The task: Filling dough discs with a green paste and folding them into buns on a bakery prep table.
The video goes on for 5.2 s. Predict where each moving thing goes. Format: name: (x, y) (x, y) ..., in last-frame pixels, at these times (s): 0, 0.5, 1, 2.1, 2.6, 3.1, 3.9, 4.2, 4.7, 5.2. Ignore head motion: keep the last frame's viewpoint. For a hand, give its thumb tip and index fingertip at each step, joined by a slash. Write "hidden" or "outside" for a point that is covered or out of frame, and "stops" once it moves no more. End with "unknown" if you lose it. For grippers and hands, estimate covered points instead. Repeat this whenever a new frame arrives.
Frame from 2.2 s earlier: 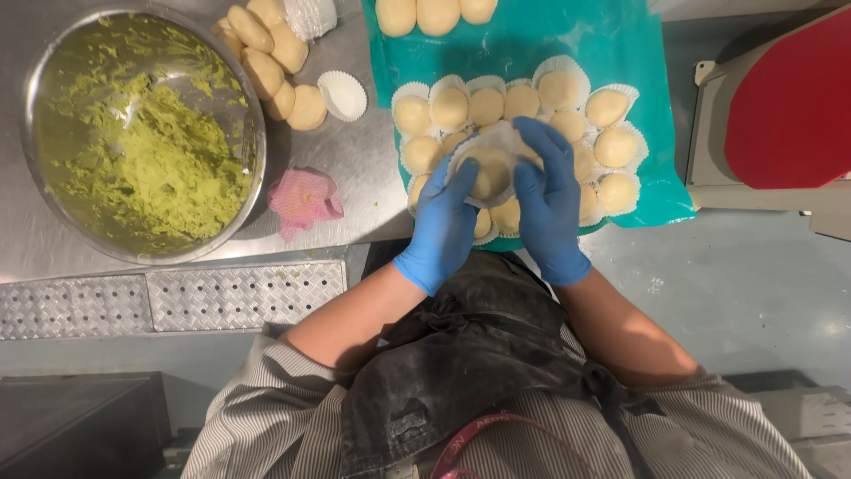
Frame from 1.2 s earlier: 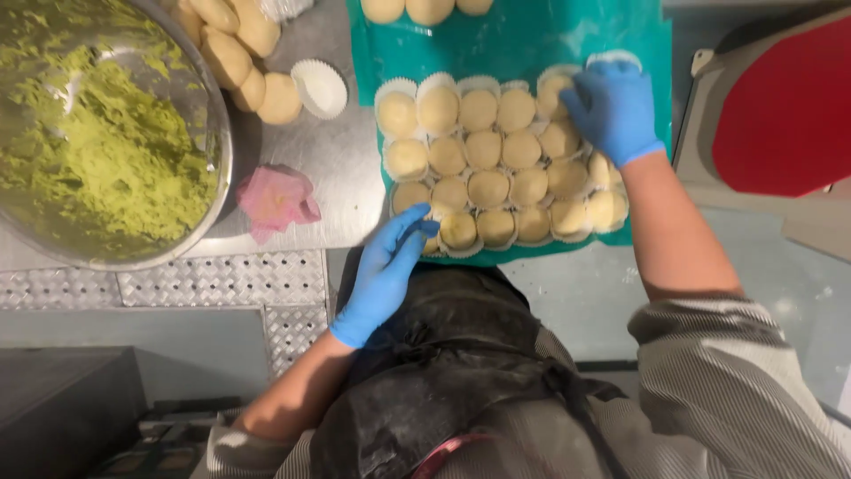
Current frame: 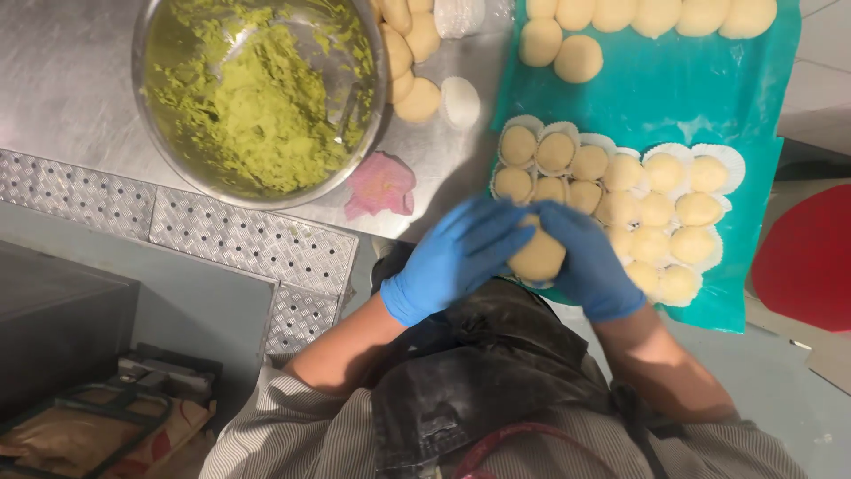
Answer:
round dough piece: (536, 251) (481, 243) (477, 271) (437, 252) (440, 258) (431, 256) (306, 204) (302, 200) (304, 205) (311, 201)
metal spoon: (348, 113) (348, 113) (348, 113) (348, 113) (348, 113) (348, 113) (478, 133) (459, 80) (453, 118) (448, 134)
left hand: (517, 258)/(529, 220) (482, 258)/(477, 206) (472, 263)/(481, 235) (455, 241)/(449, 205) (452, 245)/(458, 227) (443, 260)/(443, 239) (283, 203)/(314, 183) (274, 200)/(305, 181) (275, 202)/(310, 185) (289, 193)/(329, 173)
right hand: (554, 208)/(535, 203) (505, 242)/(522, 217) (504, 254)/(519, 229) (487, 226)/(490, 210) (473, 242)/(480, 217) (459, 253)/(472, 240) (501, 139)/(507, 132) (509, 73)/(501, 62) (489, 107)/(482, 113) (490, 134)/(488, 132)

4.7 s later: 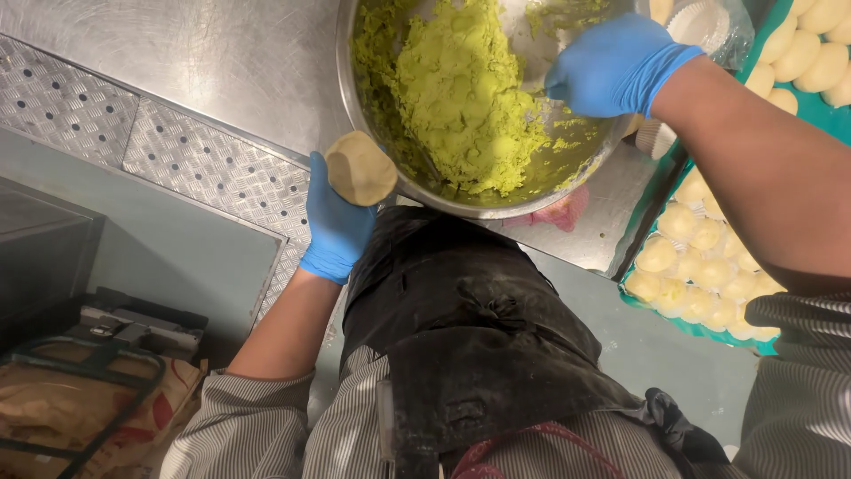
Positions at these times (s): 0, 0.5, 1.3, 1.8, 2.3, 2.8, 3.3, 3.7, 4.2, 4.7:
round dough piece: (360, 169) (389, 168) (538, 167) (520, 163) (532, 185) (520, 209) (546, 246) (568, 260) (588, 241) (649, 289)
metal spoon: (537, 92) (552, 113) (621, 203) (581, 160) (511, 94) stops
left hand: (314, 158)/(349, 142) (346, 153)/(385, 134) (549, 185)/(546, 124) (503, 152)/(509, 117) (528, 185)/(559, 136) (527, 217)/(542, 175) (575, 268)/(576, 217) (583, 262)/(602, 229) (618, 258)/(631, 205) (701, 290)/(704, 257)
right hand: (577, 86)/(559, 90) (595, 120)/(584, 116) (616, 232)/(611, 205) (594, 170)/(582, 167) (537, 218)/(548, 163) (561, 228)/(556, 211) (571, 240)/(589, 218) (600, 253)/(618, 233) (630, 237)/(630, 249) (665, 282)/(686, 277)

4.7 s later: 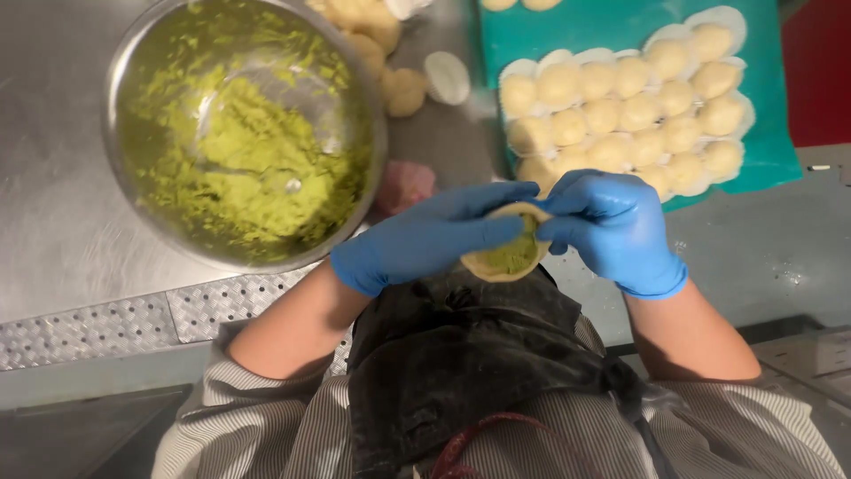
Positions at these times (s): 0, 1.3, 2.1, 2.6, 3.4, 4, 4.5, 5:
round dough piece: (507, 243) (487, 245) (488, 234) (495, 235) (488, 228) (497, 244) (496, 216) (494, 247)
left hand: (510, 230)/(534, 193) (496, 234)/(522, 201) (503, 226)/(519, 193) (494, 229)/(526, 189) (486, 225)/(512, 181) (482, 238)/(516, 196) (492, 219)/(508, 163) (482, 214)/(501, 156)
right hand: (536, 227)/(551, 213) (517, 254)/(525, 251) (515, 251)/(532, 232) (521, 235)/(530, 216) (518, 226)/(525, 210) (508, 262)/(518, 254) (522, 223)/(532, 207) (499, 271)/(511, 249)

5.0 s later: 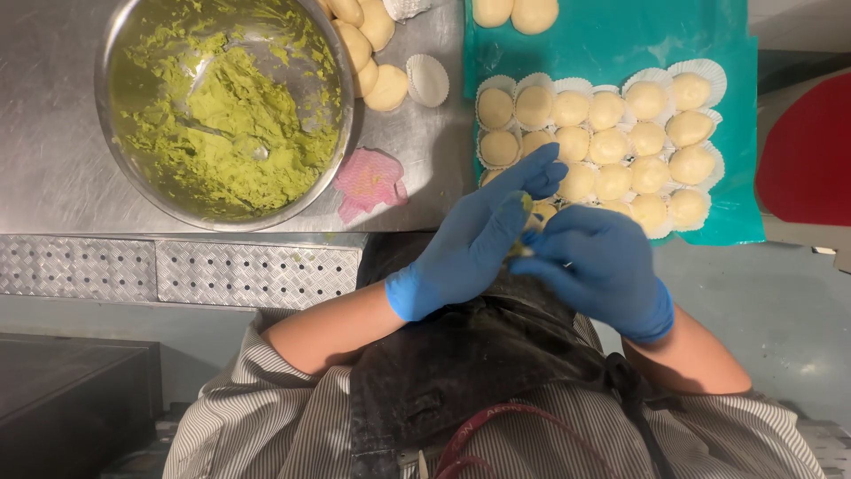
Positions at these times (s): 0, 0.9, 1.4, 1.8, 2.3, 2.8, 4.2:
round dough piece: (523, 242) (503, 261) (503, 264) (609, 222) (589, 226) (575, 231) (555, 164)
small stack of white paper cups: (427, 80) (427, 80) (427, 80) (427, 80) (420, 78) hidden (455, 46)
left hand: (522, 204)/(546, 151) (498, 161)/(583, 160) (490, 152)/(578, 182) (444, 118)/(445, 101) (423, 96)/(428, 89) (454, 72)/(458, 81) (528, 133)/(548, 137)
right hand: (520, 268)/(536, 247) (513, 279)/(527, 254) (526, 255)/(536, 248) (571, 193)/(574, 195) (626, 194)/(570, 200) (589, 207)/(558, 194) (548, 159)/(568, 136)

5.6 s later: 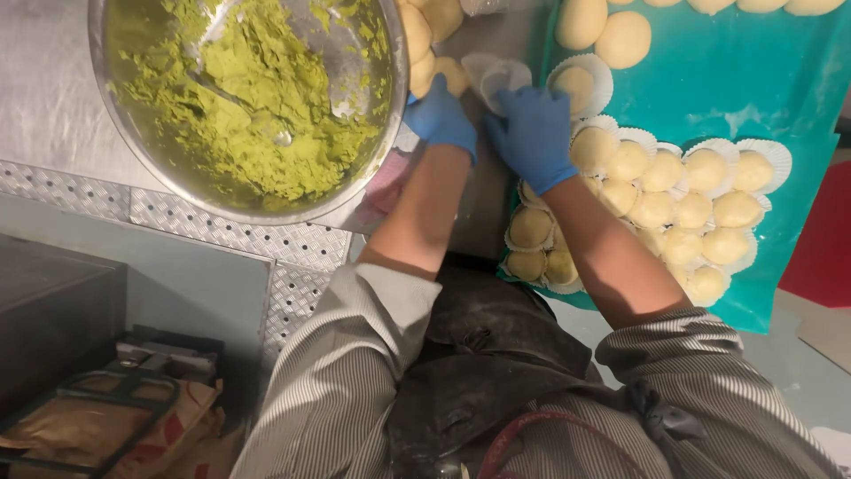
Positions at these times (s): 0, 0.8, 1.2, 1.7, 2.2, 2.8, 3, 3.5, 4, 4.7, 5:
flat dough disc: (448, 76) (430, 136) (442, 132) (382, 105) (498, 205) (669, 237) (630, 239) (613, 269) (631, 286) (596, 280) (511, 281)
small stack of white paper cups: (508, 82) (505, 73) (539, 115) stops
white paper cup: (479, 72) (469, 166) (475, 179) (474, 149) (495, 169) stops
pink cloth: (387, 182) (387, 182) (387, 182) (387, 182) (387, 182) (386, 185) (385, 244) stops
left hand: (436, 81)/(428, 80) (429, 133)/(421, 118) (441, 125)/(423, 108) (382, 104)/(355, 76) (469, 209)/(460, 161) (367, 185)/(367, 164) (441, 226)/(444, 177) (592, 305)/(573, 192) (596, 293)/(599, 245) (544, 271)/(553, 229) (495, 279)/(531, 238)
right hand: (494, 115)/(506, 104) (485, 100)/(475, 75) (468, 170)/(475, 151) (486, 128)/(490, 126) (514, 195)/(524, 176) (708, 234)/(686, 199) (667, 247)/(660, 202) (621, 248)/(613, 231) (651, 268)/(631, 242) (631, 245)/(625, 242) (553, 244)/(542, 247)

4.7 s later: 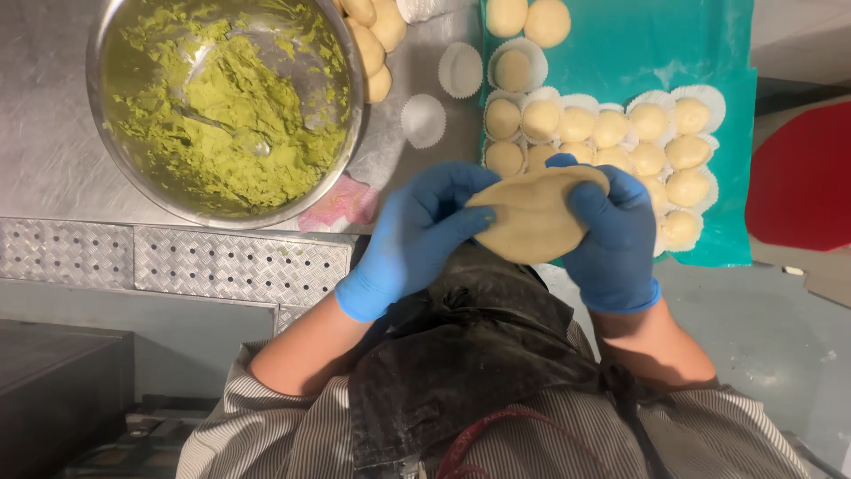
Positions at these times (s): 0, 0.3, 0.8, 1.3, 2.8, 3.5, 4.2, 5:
flat dough disc: (535, 214) (466, 231) (285, 232) (274, 232) (323, 219) (418, 164) (382, 169) (423, 204)
metal spoon: (219, 126) (219, 126) (219, 126) (320, 129) (432, 134) (428, 181) (509, 137) (487, 114)
left hand: (484, 212)/(493, 178) (442, 228)/(475, 190) (260, 248)/(280, 213) (245, 237)/(271, 212) (279, 211)/(319, 194) (438, 185)/(423, 136) (379, 165)/(382, 145) (408, 218)/(443, 167)
right hand: (573, 187)/(569, 186) (505, 201)/(497, 206) (335, 116)/(338, 115) (329, 106)/(345, 102) (465, 108)/(456, 144) (503, 180)/(480, 204) (603, 100)/(560, 134) (436, 222)/(425, 191)

